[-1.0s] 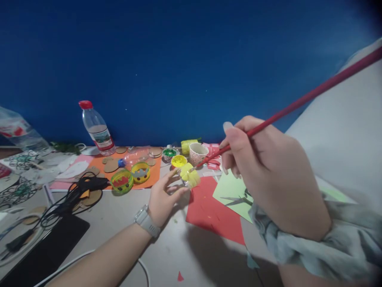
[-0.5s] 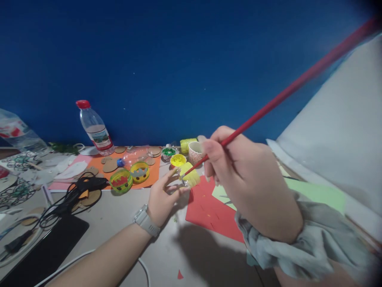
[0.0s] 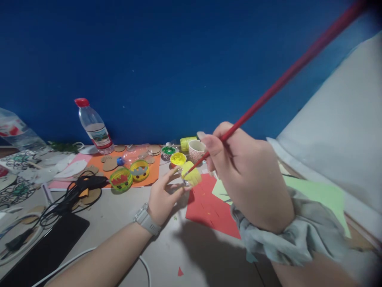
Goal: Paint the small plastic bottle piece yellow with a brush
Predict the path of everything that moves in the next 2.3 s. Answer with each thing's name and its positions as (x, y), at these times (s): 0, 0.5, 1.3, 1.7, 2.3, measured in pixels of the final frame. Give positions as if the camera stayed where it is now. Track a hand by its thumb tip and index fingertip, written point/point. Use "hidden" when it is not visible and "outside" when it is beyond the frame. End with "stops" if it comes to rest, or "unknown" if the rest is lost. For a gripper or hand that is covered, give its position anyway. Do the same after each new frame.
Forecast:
long red paintbrush: (233, 129) (239, 130) (253, 124) (248, 122) (251, 123)
right hand: (208, 135)/(217, 159) (212, 132)/(223, 158) (230, 122)/(234, 147) (223, 125)/(227, 146) (227, 123)/(229, 146)

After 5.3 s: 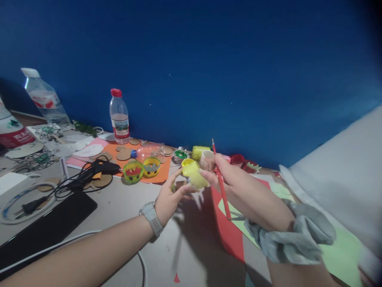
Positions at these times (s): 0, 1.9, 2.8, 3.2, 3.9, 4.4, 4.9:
small yellow-painted plastic bottle piece: (195, 175) (191, 176) (194, 178) (195, 179) (200, 184) (195, 183) (195, 183)
long red paintbrush: hidden hidden (212, 181) (216, 181) (275, 155) (266, 157) (273, 150)
left hand: (190, 183)/(183, 168) (194, 187)/(192, 177) (195, 191)/(188, 174) (198, 194)/(189, 175) (200, 199)/(191, 171) (195, 198)/(188, 173) (195, 197)/(188, 172)

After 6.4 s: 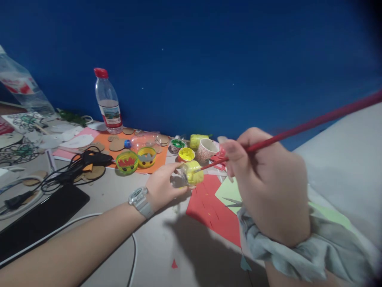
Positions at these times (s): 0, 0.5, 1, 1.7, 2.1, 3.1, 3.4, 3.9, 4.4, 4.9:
long red paintbrush: (255, 147) (259, 149) (269, 142) (255, 148) (248, 147) (248, 153) (257, 151) (264, 140) (281, 141) (277, 139)
right hand: (221, 143)/(233, 168) (226, 140)/(238, 168) (241, 132)/(249, 161) (231, 137)/(239, 163) (225, 139)/(233, 165) (224, 143)/(230, 168) (229, 140)/(235, 167) (239, 134)/(243, 160) (250, 131)/(250, 159) (245, 132)/(246, 160)

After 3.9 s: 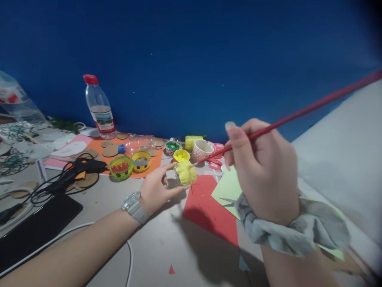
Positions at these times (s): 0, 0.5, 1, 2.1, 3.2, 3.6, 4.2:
long red paintbrush: (255, 135) (272, 134) (268, 133) (262, 130) (240, 133) (242, 137) (243, 135)
left hand: (184, 187)/(174, 164) (183, 189)/(174, 167) (184, 190)/(177, 168) (175, 177)/(172, 159) stops
right hand: (231, 130)/(237, 156) (241, 127)/(244, 155) (236, 128)/(240, 157) (234, 122)/(237, 149) (215, 134)/(221, 149) (222, 132)/(223, 150) (223, 135)/(226, 153)

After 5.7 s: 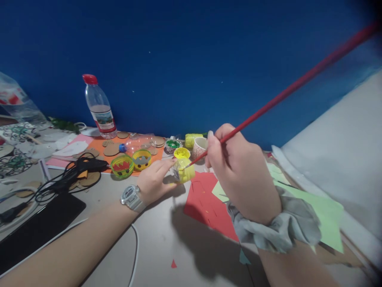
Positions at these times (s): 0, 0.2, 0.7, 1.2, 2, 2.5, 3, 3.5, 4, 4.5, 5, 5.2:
small yellow-painted plastic bottle piece: (184, 171) (183, 171) (182, 172) (184, 175) (186, 177) (194, 193) (194, 188) (199, 194) (204, 192) (222, 209) (225, 206) (223, 204)
long red paintbrush: (228, 136) (236, 139) (234, 139) (227, 140) (229, 141) (237, 172) (241, 189) (229, 200) (231, 202) hidden hidden hidden
left hand: (178, 179)/(178, 161) (176, 179)/(176, 163) (175, 179)/(175, 162) (173, 179)/(178, 165) (177, 183)/(180, 167) (186, 199)/(189, 182) (184, 194)/(189, 178) (188, 198)/(193, 182) (192, 199)/(196, 180) (209, 217)/(214, 190) (213, 218)/(213, 187) (212, 215)/(212, 185)
right hand: (211, 137)/(218, 157) (213, 137)/(218, 157) (218, 135)/(219, 153) (213, 139)/(219, 157) (219, 137)/(221, 154) unknown

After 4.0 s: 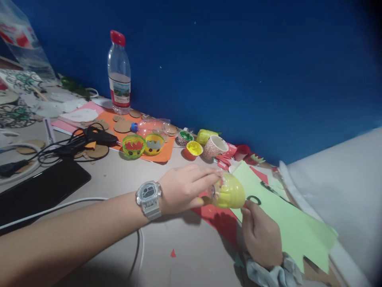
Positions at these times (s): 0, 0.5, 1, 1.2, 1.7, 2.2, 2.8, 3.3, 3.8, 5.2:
small yellow-painted plastic bottle piece: (228, 191) (267, 216) (273, 213) (269, 211) (263, 202) (254, 205) (252, 196) (236, 179) (212, 182) (215, 187)
long red paintbrush: (244, 206) hidden hidden hidden hidden hidden hidden (261, 196) outside (361, 170)
left hand: (212, 195)/(221, 177) (246, 220)/(260, 193) (253, 222)/(258, 188) (250, 218)/(256, 186) (241, 211)/(249, 180) (226, 203)/(242, 184) (224, 198)/(243, 178) (216, 185)/(232, 165) (199, 185)/(210, 170) (203, 190)/(215, 177)
right hand: (243, 208)/(237, 209) (244, 222)/(238, 222) (245, 221)/(235, 225) (248, 218)/(233, 223) (247, 218)/(236, 228) (247, 217)/(236, 221) (244, 215)/(235, 224) (256, 208)/(250, 220) outside (336, 160)/(302, 176)

